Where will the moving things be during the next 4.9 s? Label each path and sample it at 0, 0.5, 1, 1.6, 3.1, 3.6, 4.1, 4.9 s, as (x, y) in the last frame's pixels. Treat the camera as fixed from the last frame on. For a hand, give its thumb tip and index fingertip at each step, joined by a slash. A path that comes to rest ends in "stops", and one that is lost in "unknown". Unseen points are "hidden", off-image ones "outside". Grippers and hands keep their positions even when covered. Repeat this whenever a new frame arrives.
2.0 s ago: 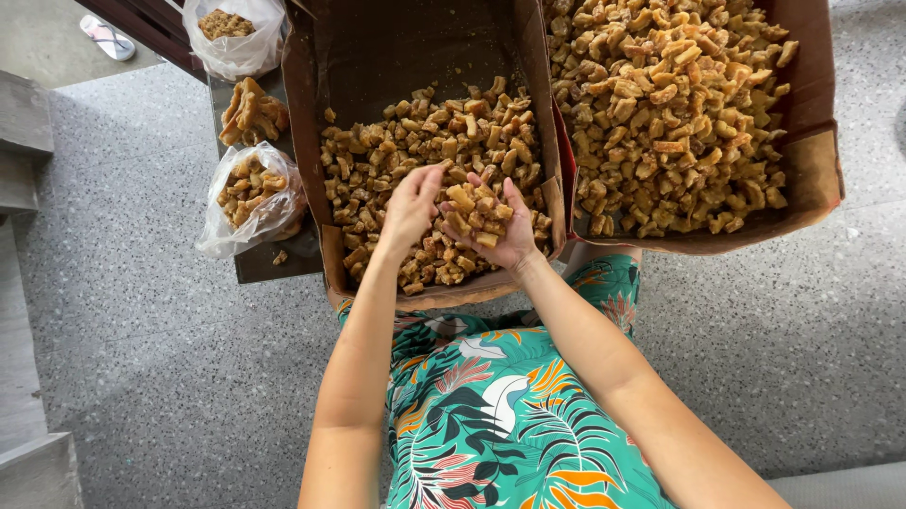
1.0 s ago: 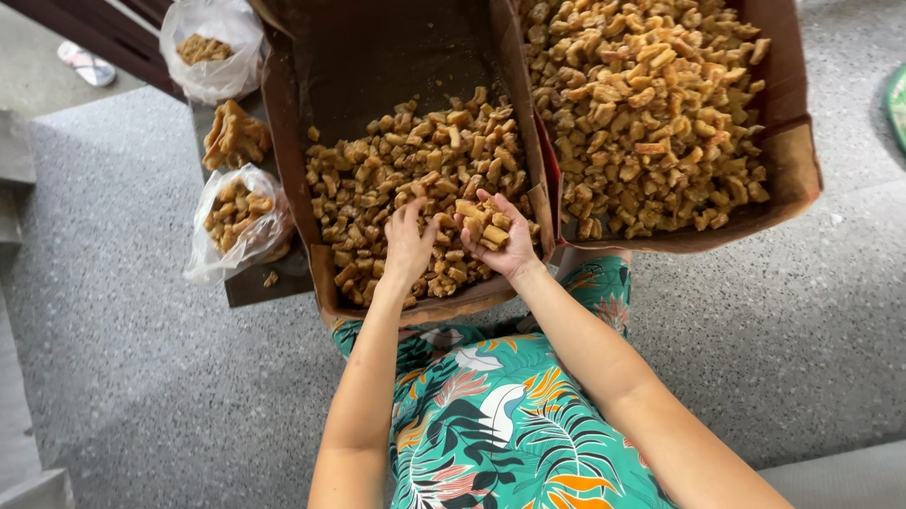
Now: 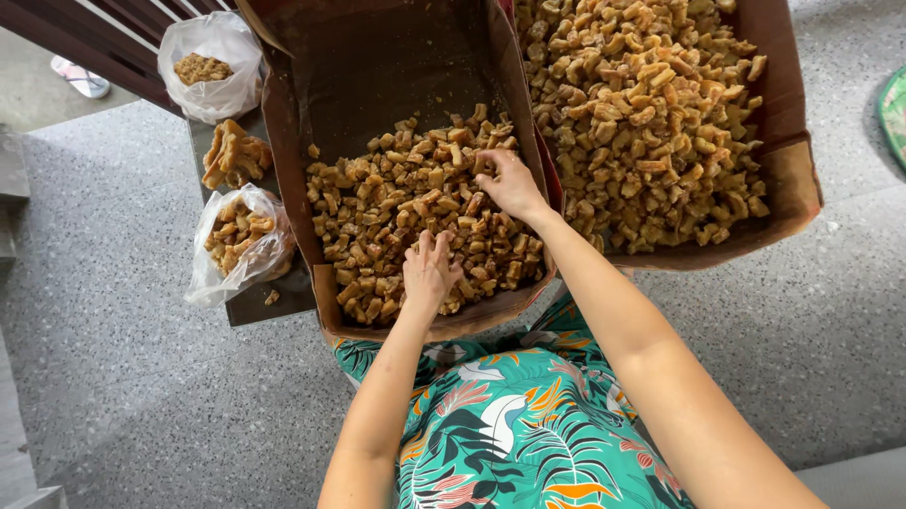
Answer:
handful of golden fried pork rinds: hidden hidden hidden (476, 231) (475, 227) (472, 234) (519, 196) hidden
left hand: (457, 268)/(445, 234) (458, 266)/(440, 234) (446, 269)/(436, 237) (411, 237)/(412, 226) (426, 242)/(431, 200) (463, 217)/(469, 193) (374, 262)/(353, 239) (460, 221)/(438, 176)
right hand: (474, 176)/(477, 150) (466, 229)/(469, 193) (453, 235)/(455, 201) (498, 199)/(465, 196) (498, 199)/(466, 191) (483, 201)/(455, 207) (538, 166)/(512, 171) (495, 221)/(488, 217)

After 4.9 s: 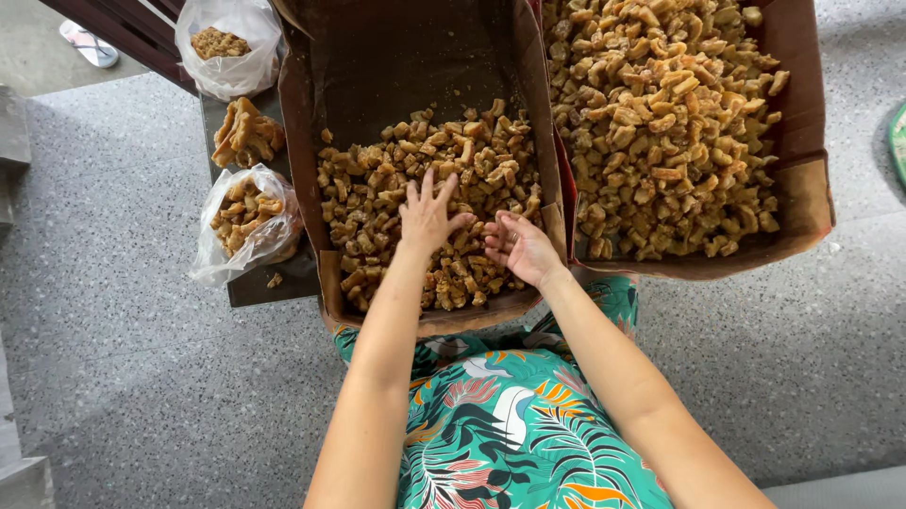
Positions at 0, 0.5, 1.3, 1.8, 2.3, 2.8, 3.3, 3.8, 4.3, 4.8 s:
handful of golden fried pork rinds: hidden hidden (480, 232) (495, 231) (478, 231) (483, 231) (519, 213) (527, 214) (525, 216) (489, 223)
left hand: (472, 214)/(453, 167) (440, 259)/(441, 235) (422, 238)/(417, 218) (420, 283)/(416, 253) (455, 245)/(465, 212) (469, 226)/(472, 208) (438, 229)/(440, 211) (467, 255)/(479, 230) (454, 251)/(456, 232) (476, 244)/(492, 208)
right hand: (508, 215)/(501, 211) (511, 215)/(501, 210) (498, 202)/(470, 199) (514, 204)/(489, 209) (505, 203)/(466, 201) (502, 202)/(463, 210) (542, 184)/(517, 187) (553, 188)/(528, 180) (550, 189)/(518, 180) (508, 195)/(474, 190)

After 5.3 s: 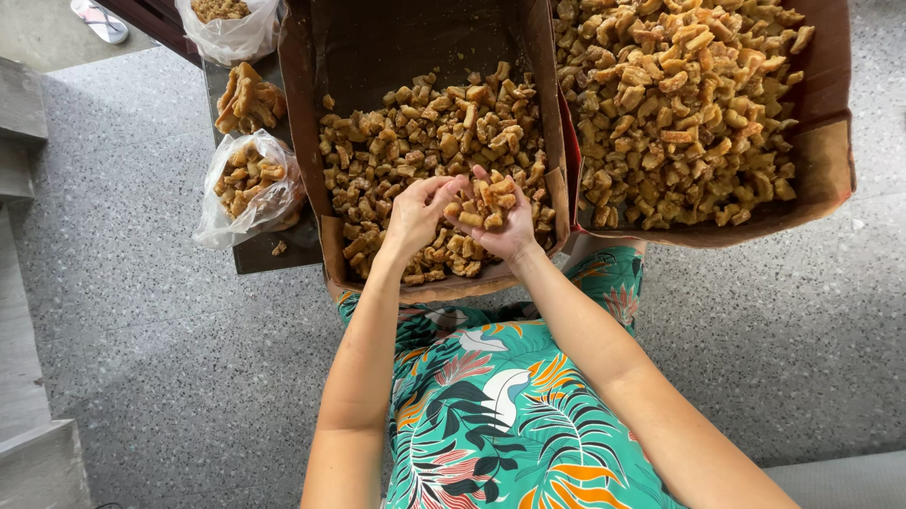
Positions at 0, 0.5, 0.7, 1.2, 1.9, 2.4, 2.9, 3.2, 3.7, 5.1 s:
handful of golden fried pork rinds: (484, 202) (486, 207) (484, 211) (488, 214) (505, 208) hidden hidden hidden hidden hidden
handful of golden fried pork rinds: hidden hidden hidden hidden hidden hidden (402, 225) (461, 208) (469, 207) (535, 171)
left hand: (456, 182)/(457, 180) (419, 180)/(423, 171) (443, 185)/(447, 175) (460, 192)/(468, 171) (413, 243)/(379, 214) (404, 248)/(374, 230) (410, 233)/(401, 209) (457, 218)/(457, 182) (456, 210)/(440, 167) (461, 210)/(458, 191)
right hand: (509, 178)/(477, 166) (510, 178)/(480, 172) (508, 185)/(474, 177) (512, 184)/(476, 183) (526, 174)/(502, 167) outside (499, 172)/(484, 171) (489, 174)/(459, 176) (493, 178)/(459, 172) (567, 142)/(539, 138)

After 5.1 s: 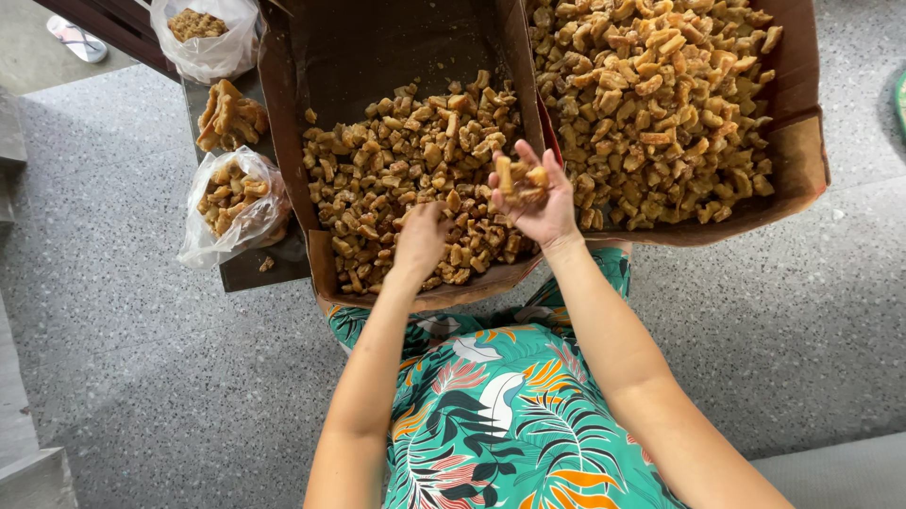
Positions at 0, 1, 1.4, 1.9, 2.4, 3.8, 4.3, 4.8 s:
handful of golden fried pork rinds: (520, 181) (487, 202) (460, 219) (463, 220) (470, 214) hidden hidden hidden
handful of golden fried pork rinds: hidden hidden hidden hidden hidden hidden (416, 243) (466, 228)
left hand: (450, 222)/(447, 203) (420, 217)/(425, 202) (446, 214)/(451, 185) (427, 216)/(437, 174) (432, 211)/(431, 184) (434, 256)/(418, 219) (416, 217)/(423, 209) (435, 211)/(441, 205)
right hand: (549, 152)/(522, 149) (511, 169)/(484, 167) (479, 182)/(444, 186) (484, 191)/(452, 184) (502, 183)/(453, 185) (485, 187)/(476, 189) (487, 185)/(462, 190) (491, 184)/(446, 184)

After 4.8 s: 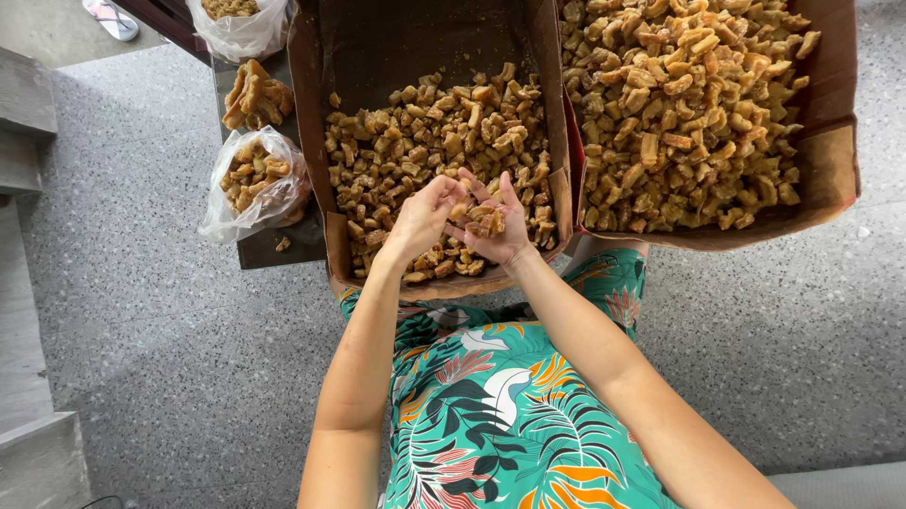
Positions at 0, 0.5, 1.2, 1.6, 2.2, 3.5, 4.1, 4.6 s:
handful of golden fried pork rinds: (481, 218) (474, 218) (514, 203) (507, 202) (505, 206) (497, 206) (495, 208) (532, 185)
left hand: (451, 198)/(458, 193) (449, 198)/(443, 159) (457, 247)/(454, 216) (452, 245)/(454, 222) (441, 222)/(441, 209) (436, 259)/(438, 241) (483, 190)/(491, 172) (363, 224)/(355, 200)
right hand: (509, 174)/(463, 171) (493, 181)/(459, 185) (523, 176)/(516, 183) (513, 183)/(512, 170) (543, 166)/(503, 158) (513, 185)/(497, 164) (521, 174)/(481, 177) (557, 152)/(531, 160)

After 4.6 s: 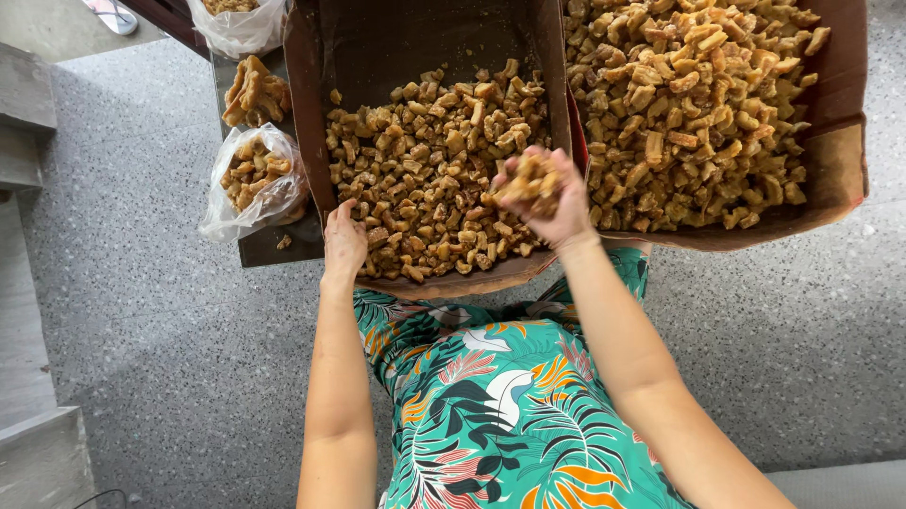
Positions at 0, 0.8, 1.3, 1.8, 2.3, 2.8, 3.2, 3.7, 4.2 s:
handful of golden fried pork rinds: hidden hidden (455, 216) (490, 209) (528, 192) (526, 195) (517, 194) (491, 200) (495, 202)
left hand: (361, 223)/(352, 199) (412, 234)/(397, 207) (453, 218)/(453, 202) (456, 182)/(453, 155) (485, 248)/(482, 223) (464, 272)/(460, 247) (438, 224)/(438, 219) (456, 160)/(467, 161) (445, 163)/(444, 151)
right hand: (556, 151)/(529, 159) (518, 171)/(512, 161) (496, 184)/(464, 188) (521, 173)/(480, 177) (551, 163)/(532, 165) (533, 168)/(522, 164) (544, 165)/(513, 158) (505, 170)/(477, 168) (504, 179)/(486, 166)

